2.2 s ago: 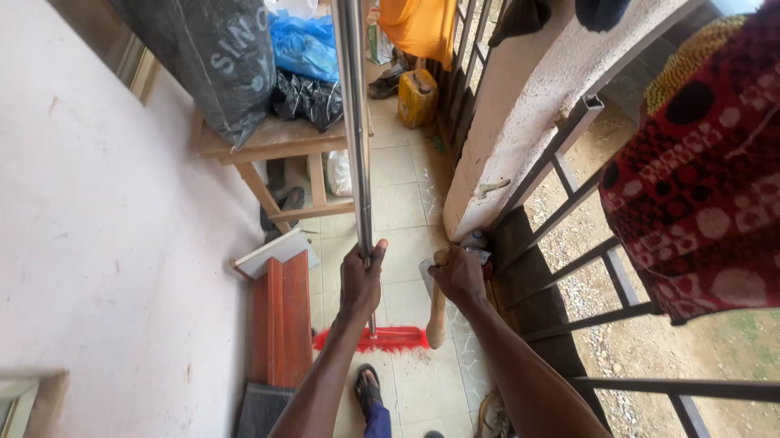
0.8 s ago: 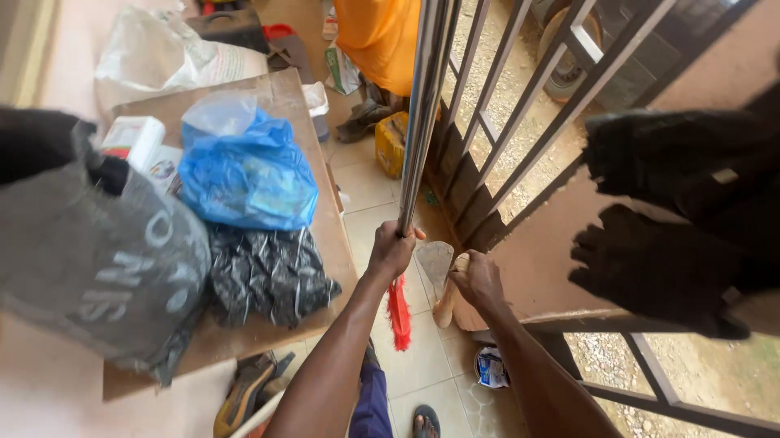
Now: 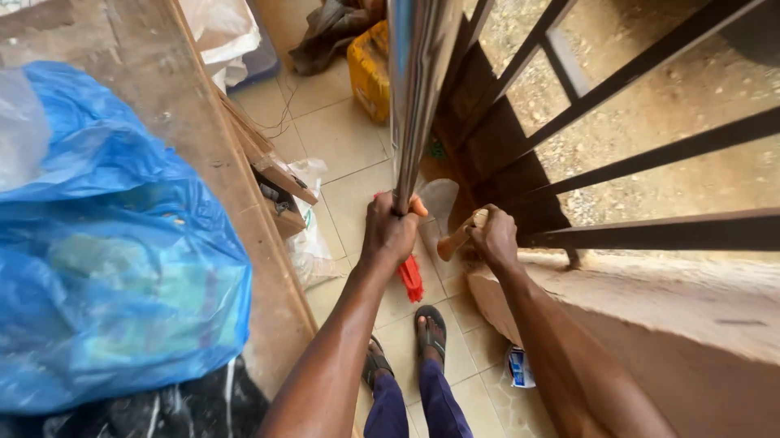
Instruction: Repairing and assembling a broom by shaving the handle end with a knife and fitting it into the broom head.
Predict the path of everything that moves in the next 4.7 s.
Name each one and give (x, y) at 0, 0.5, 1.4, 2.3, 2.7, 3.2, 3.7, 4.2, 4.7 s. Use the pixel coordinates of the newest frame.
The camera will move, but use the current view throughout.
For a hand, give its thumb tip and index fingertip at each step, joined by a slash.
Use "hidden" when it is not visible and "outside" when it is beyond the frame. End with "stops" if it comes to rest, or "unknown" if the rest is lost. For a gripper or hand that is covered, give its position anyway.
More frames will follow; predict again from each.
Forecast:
red broom with long metal handle: (403, 189) (428, 159) (424, 160) (396, 143) (375, 190) outside outside outside hidden
hoe with wooden handle: (458, 234) (458, 225) (483, 206) (463, 210) stops
left hand: (411, 213)/(420, 210) (435, 173)/(445, 168) (438, 179)/(446, 175) (402, 153)/(393, 124) (372, 210)/(373, 179) (436, 406)/(364, 315) outside outside outside
right hand: (467, 227)/(477, 214) (473, 197)/(486, 188) (476, 198)/(495, 185) (364, 85)/(373, 103) (324, 194)/(344, 203) outside unknown

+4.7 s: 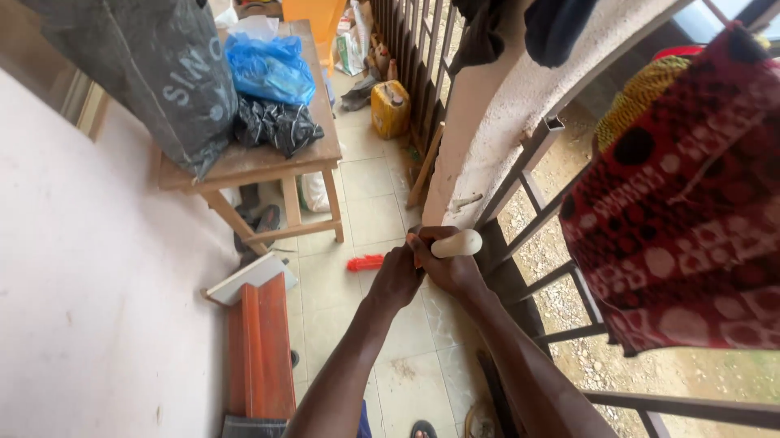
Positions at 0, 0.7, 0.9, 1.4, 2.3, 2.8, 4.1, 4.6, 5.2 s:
red broom with long metal handle: (418, 255) (477, 319) (480, 345) (486, 343) (515, 370) (500, 365) (462, 336) (448, 332) (492, 350)
left hand: (429, 264)/(424, 259) (507, 362)/(497, 368) (516, 386)/(505, 388) (533, 388)/(526, 395) outside/(547, 437) (557, 432)/(537, 430) (485, 391)/(465, 398) (478, 381)/(469, 396) (549, 413)/(537, 419)
right hand: (408, 239)/(418, 257) (560, 396)/(556, 429) outside outside outside outside (515, 420)/(502, 431) (490, 412)/(480, 424) (628, 407)/(616, 433)

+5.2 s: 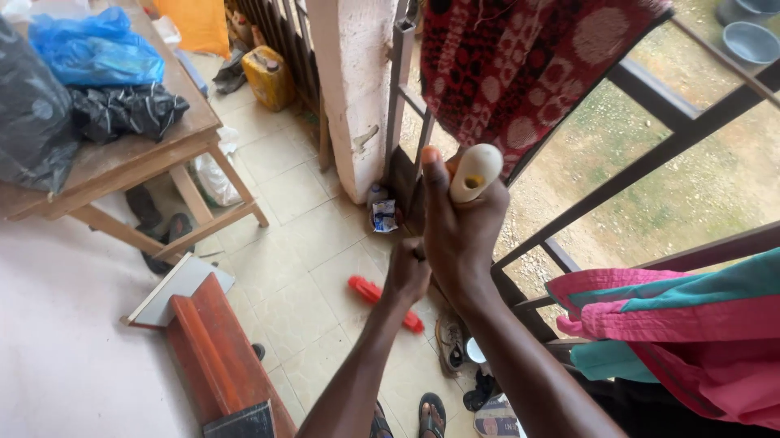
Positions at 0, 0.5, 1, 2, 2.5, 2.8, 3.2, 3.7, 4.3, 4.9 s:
red broom with long metal handle: (422, 249) (508, 218) (537, 215) (425, 266) stops
worn beige sneaker: (450, 343) (450, 343) (450, 343) (450, 343) (450, 343) (450, 343) (450, 343) (424, 313) (414, 305) (313, 326)
left hand: (444, 245)/(439, 257) (507, 230)/(484, 235) (534, 253)/(511, 203) (460, 288)/(442, 244) (416, 325)/(401, 294) (415, 331)/(406, 304) (418, 338)/(414, 312) (419, 338)/(416, 317) (407, 333)/(402, 307) (320, 336)/(307, 303)
right hand: (430, 157)/(437, 188) (537, 135)/(537, 153) (559, 172)/(559, 179) (469, 272)/(482, 266) (426, 306)/(433, 300) (425, 319)/(430, 310) (426, 329)/(430, 321) (430, 338)/(437, 328) (433, 331)/(432, 320) (365, 313)/(358, 301)

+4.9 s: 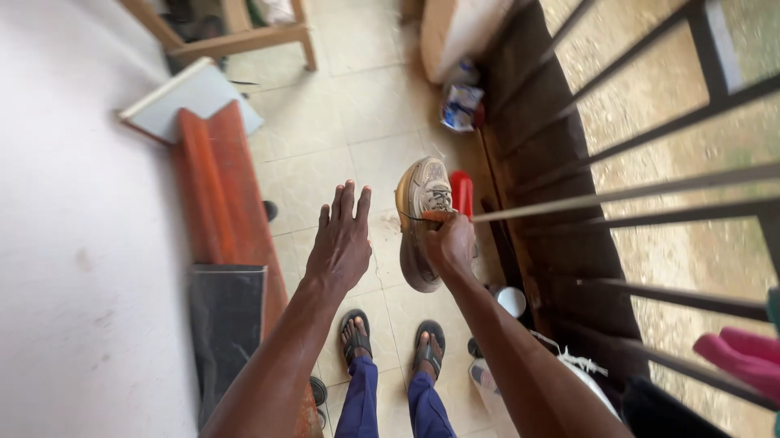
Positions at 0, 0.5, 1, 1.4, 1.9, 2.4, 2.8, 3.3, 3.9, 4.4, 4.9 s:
worn beige sneaker: (424, 219) (289, 205) (171, 102) (132, 10) outside outside outside (131, 7) outside stops
left hand: (364, 240)/(362, 189) (254, 235)/(218, 161) (178, 158)/(113, 73) (154, 87)/(82, 6) outside outside outside (131, 18)/(84, 3) outside outside outside
right hand: (433, 233)/(426, 214) (328, 220)/(309, 201) (229, 129)/(214, 110) (193, 43)/(181, 35) outside outside outside (145, 17)/(145, 17) outside outside outside

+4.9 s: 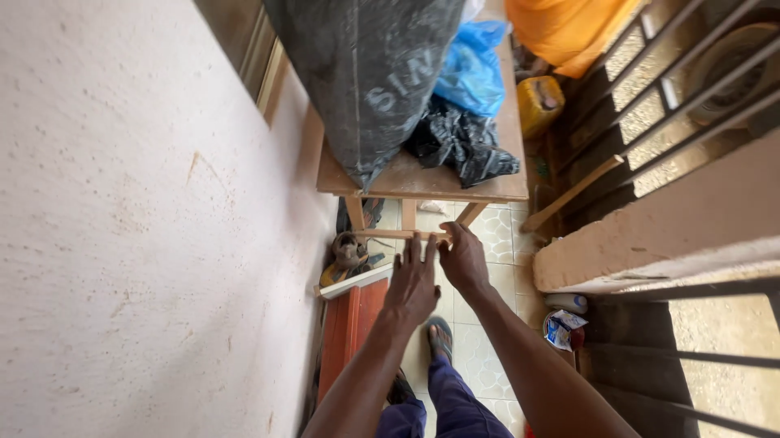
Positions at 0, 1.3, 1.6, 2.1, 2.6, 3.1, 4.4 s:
red broom with long metal handle: (536, 391) (536, 391) (536, 391) outside outside outside outside
left hand: (435, 287)/(428, 234) outside outside outside outside outside outside
right hand: (442, 243)/(443, 226) outside outside outside outside outside outside

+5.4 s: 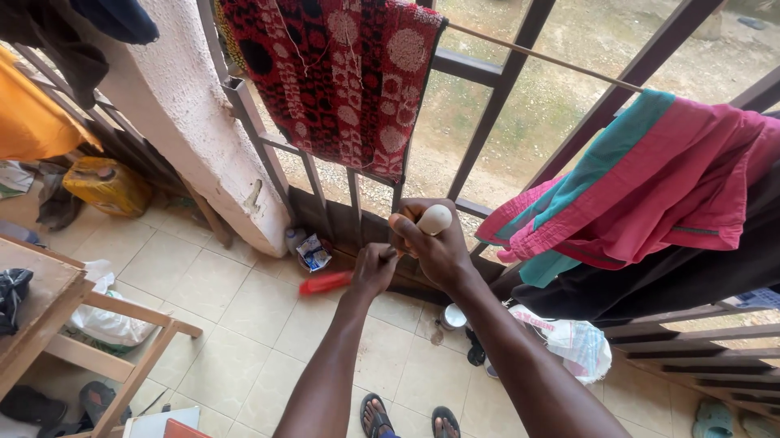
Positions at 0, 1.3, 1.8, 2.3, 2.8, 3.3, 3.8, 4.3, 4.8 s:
red broom with long metal handle: (392, 252) (351, 287) (345, 318) (364, 352) (317, 381) outside outside outside outside
left hand: (402, 249)/(395, 255) (371, 266)/(370, 274) (354, 291)/(355, 297) (375, 324)/(372, 341) (330, 344)/(335, 355) (270, 387)/(264, 381) (258, 417)/(266, 424) (308, 421)/outside outside
right hand: (391, 216)/(412, 240) (320, 266)/(350, 285) (299, 328)/(333, 338) (306, 359)/(336, 359) outside/(310, 433) outside outside outside outside

